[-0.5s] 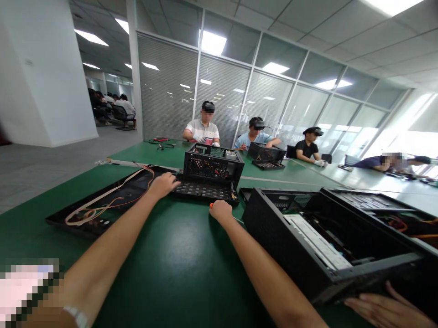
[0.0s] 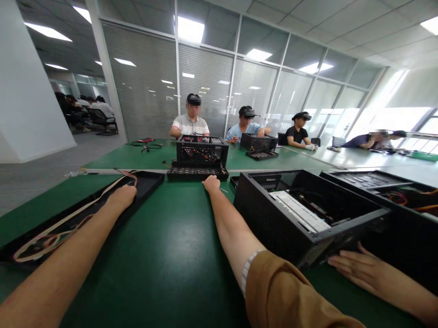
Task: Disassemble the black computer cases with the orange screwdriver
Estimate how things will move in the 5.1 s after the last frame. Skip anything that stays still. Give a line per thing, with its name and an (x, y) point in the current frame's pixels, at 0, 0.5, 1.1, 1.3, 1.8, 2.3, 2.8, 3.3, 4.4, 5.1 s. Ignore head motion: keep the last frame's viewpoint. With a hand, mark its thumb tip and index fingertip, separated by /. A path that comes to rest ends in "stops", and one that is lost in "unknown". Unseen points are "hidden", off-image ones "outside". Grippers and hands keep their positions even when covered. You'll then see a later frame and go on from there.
orange screwdriver: (211, 185) (226, 196) (270, 227) outside outside hidden outside outside (308, 308) (307, 308)
small black computer case: (202, 153) (217, 160) stops
perforated black front panel: (197, 173) (223, 175) stops
black computer case with teal fan: (305, 214) (292, 203) (309, 253) outside (274, 299) (216, 270) (197, 270) (192, 305) stops
glossy black front panel: (235, 182) (231, 194) (222, 223) outside outside outside outside outside outside outside
right hand: (203, 184)/(208, 180) (223, 176)/(230, 171) (265, 244)/(274, 227) unknown

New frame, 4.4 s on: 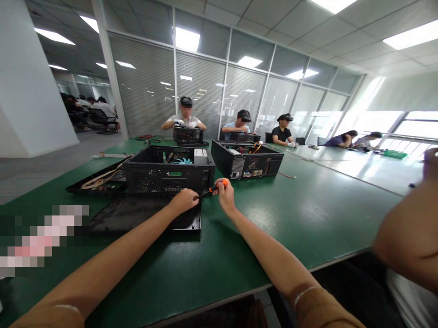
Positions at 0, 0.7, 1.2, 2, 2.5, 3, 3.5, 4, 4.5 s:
right hand: (219, 183)/(217, 185) (220, 182)/(218, 183) (221, 182)/(218, 183) (219, 183)/(217, 184) (216, 185)/(213, 184) (210, 189)/(209, 186) (210, 189)/(209, 185) stops

